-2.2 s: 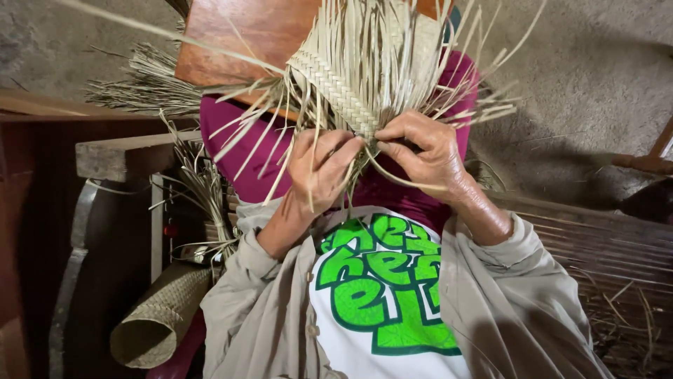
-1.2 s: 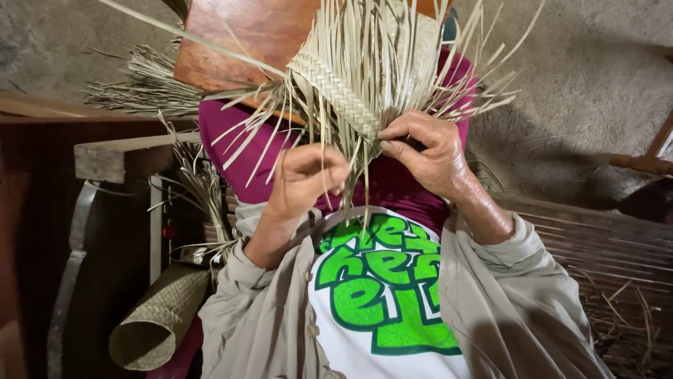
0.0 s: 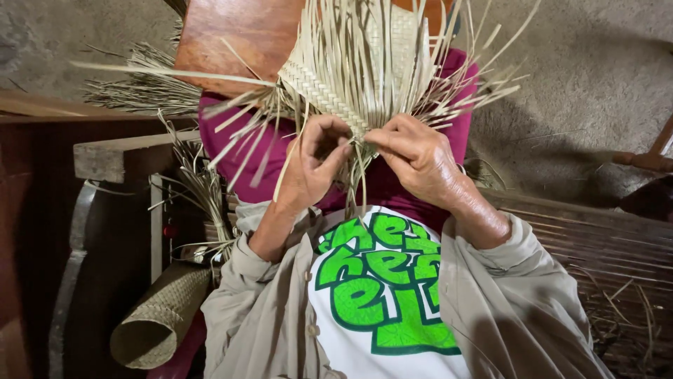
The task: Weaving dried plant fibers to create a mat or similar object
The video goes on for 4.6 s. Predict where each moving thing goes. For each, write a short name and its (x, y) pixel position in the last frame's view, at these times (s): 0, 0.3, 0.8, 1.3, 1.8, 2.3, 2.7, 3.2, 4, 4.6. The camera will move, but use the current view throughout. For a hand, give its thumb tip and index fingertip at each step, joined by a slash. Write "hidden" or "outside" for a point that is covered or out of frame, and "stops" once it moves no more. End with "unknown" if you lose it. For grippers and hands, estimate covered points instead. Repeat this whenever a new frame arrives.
partly woven straw mat: (355, 68) (352, 69) (348, 64) (345, 60) (352, 62) (351, 65) (350, 65) (358, 65) (362, 62) (355, 69)
left hand: (350, 146)/(346, 128) (347, 144)/(337, 130) (357, 162)/(346, 157) (351, 137)/(346, 131) (343, 133)/(342, 128) (334, 129)/(332, 123) (351, 135)/(342, 131) (353, 132)/(347, 130) (337, 123)/(338, 120) (345, 126)/(350, 120)
right hand: (377, 146)/(363, 137) (387, 150)/(360, 134) (379, 142)/(352, 121) (370, 144)/(348, 121) (412, 153)/(390, 133) (426, 155)/(405, 135) (423, 159)/(404, 139) (435, 166)/(416, 144) (444, 168)/(429, 150) (430, 185)/(426, 183)

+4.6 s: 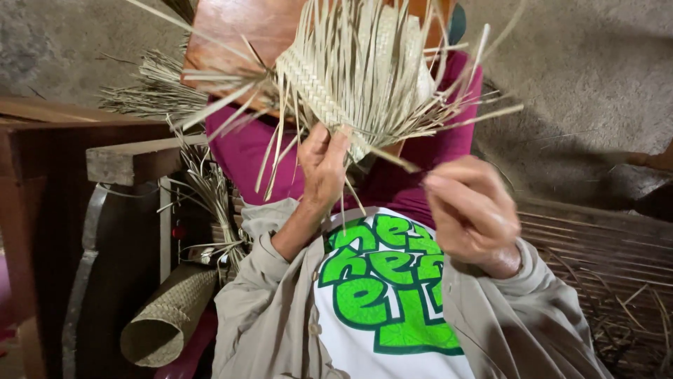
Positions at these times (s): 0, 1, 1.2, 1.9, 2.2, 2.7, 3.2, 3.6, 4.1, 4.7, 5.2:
left hand: (346, 127)/(350, 122) (330, 131)/(331, 151) (336, 127)/(338, 149) (351, 120)/(342, 143) (358, 121)/(352, 141) (353, 122)/(352, 125) (351, 154)/(355, 145) (334, 129)/(348, 130) (348, 141)/(347, 141) (354, 138)/(351, 133) (356, 137)/(349, 131)
right hand: (427, 184)/(423, 182) (383, 145)/(363, 135) (385, 142)/(367, 137) (383, 144)/(371, 135) (381, 145)/(372, 140) (375, 143)/(373, 136) stops

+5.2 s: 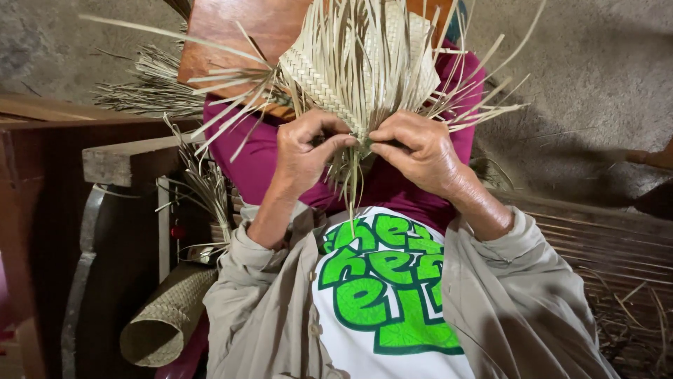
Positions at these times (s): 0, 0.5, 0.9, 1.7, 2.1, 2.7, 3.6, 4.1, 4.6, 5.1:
left hand: (355, 136)/(348, 130) (341, 132)/(325, 122) (346, 139)/(335, 124) (356, 121)/(349, 124) (338, 117)/(342, 129) (341, 121)/(349, 128) (359, 123)/(357, 135) (361, 148)/(363, 137) (362, 155)/(360, 152) (351, 146)/(350, 141)
right hand: (370, 143)/(369, 138) (381, 144)/(355, 128) (378, 146)/(349, 125) (453, 153)/(437, 130) (410, 150)/(399, 137) (390, 147)/(367, 133) (378, 146)/(370, 142) (380, 140)/(378, 132) stops

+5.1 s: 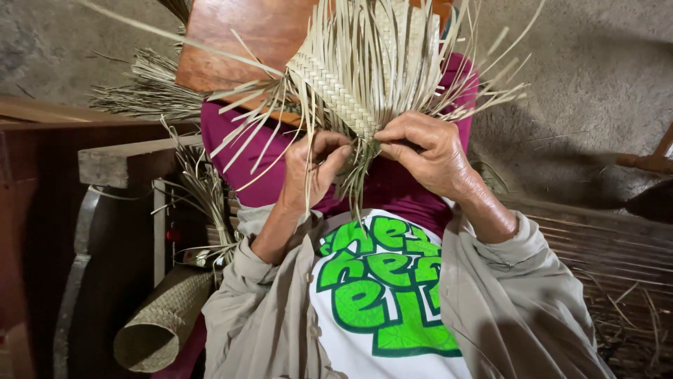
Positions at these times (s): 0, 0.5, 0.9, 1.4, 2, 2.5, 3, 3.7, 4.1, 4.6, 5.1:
left hand: (349, 148)/(349, 144) (356, 143)/(355, 142) (348, 136)/(344, 145) (360, 149)/(355, 127) (357, 130)/(351, 125) (359, 127)/(354, 124) (347, 127)/(352, 135) (343, 117)/(339, 123) (352, 114)/(349, 118) (344, 131)/(340, 140) (352, 153)/(349, 149)
right hand: (379, 145)/(376, 137) (377, 145)/(369, 137) (393, 150)/(364, 133) (391, 146)/(357, 124) (433, 163)/(407, 141) (462, 176)/(444, 157) (414, 167)/(393, 156) (389, 145)/(372, 136) (384, 144)/(367, 138) (376, 142)/(372, 136) (377, 142)/(373, 136)

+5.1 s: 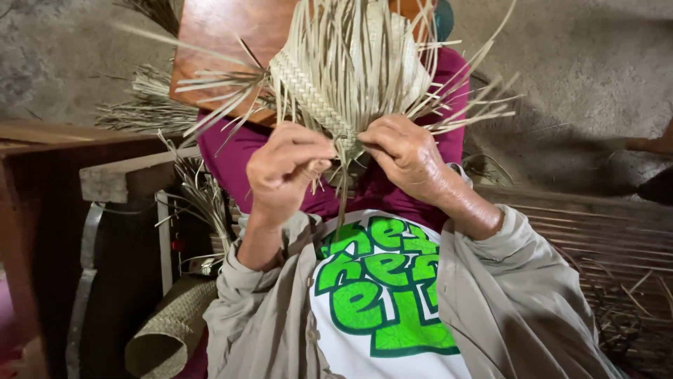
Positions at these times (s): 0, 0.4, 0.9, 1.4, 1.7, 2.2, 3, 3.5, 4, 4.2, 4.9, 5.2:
partly woven straw mat: (352, 72) (351, 72) (348, 72) (349, 71) (349, 71) (349, 71) (344, 71) (332, 67) (336, 65) (338, 67) (344, 68) (344, 70)
left hand: (338, 155)/(334, 153) (333, 137)/(334, 132) (343, 136)/(340, 133) (346, 137)/(343, 134) (346, 136)/(342, 135) (345, 137)/(342, 135) (337, 132)/(324, 122) (344, 143)/(336, 139) (343, 126)/(332, 125) (346, 129)/(337, 129) (331, 128)/(337, 141) (330, 126)/(336, 138)
right hand: (364, 143)/(361, 138) (366, 143)/(363, 139) (366, 142)/(363, 140) (364, 142)/(365, 139) (366, 142)/(365, 139) (365, 142)/(365, 139) (366, 141)/(351, 134) (371, 144)/(342, 126) (426, 147)/(406, 130) (431, 142)/(426, 125) (375, 143)/(355, 131) (374, 144)/(358, 137)

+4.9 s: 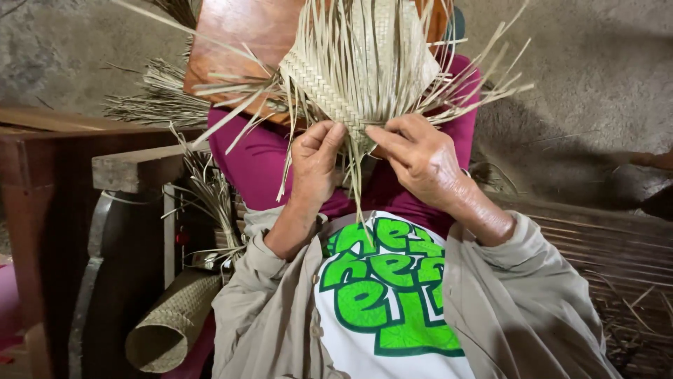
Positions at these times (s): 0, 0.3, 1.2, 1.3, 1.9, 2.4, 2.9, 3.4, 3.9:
left hand: (344, 126)/(349, 139) (342, 124)/(348, 136) (356, 125)/(350, 142) (354, 124)/(351, 132) (367, 145)/(372, 134) (363, 150)/(364, 144) (356, 148)/(359, 148) (349, 140)/(350, 139) (347, 143)/(348, 136)
right hand: (387, 142)/(368, 130) (386, 143)/(371, 136) (378, 146)/(374, 141) (378, 146)/(377, 140) (385, 143)/(389, 138) (377, 143)/(379, 139) stops

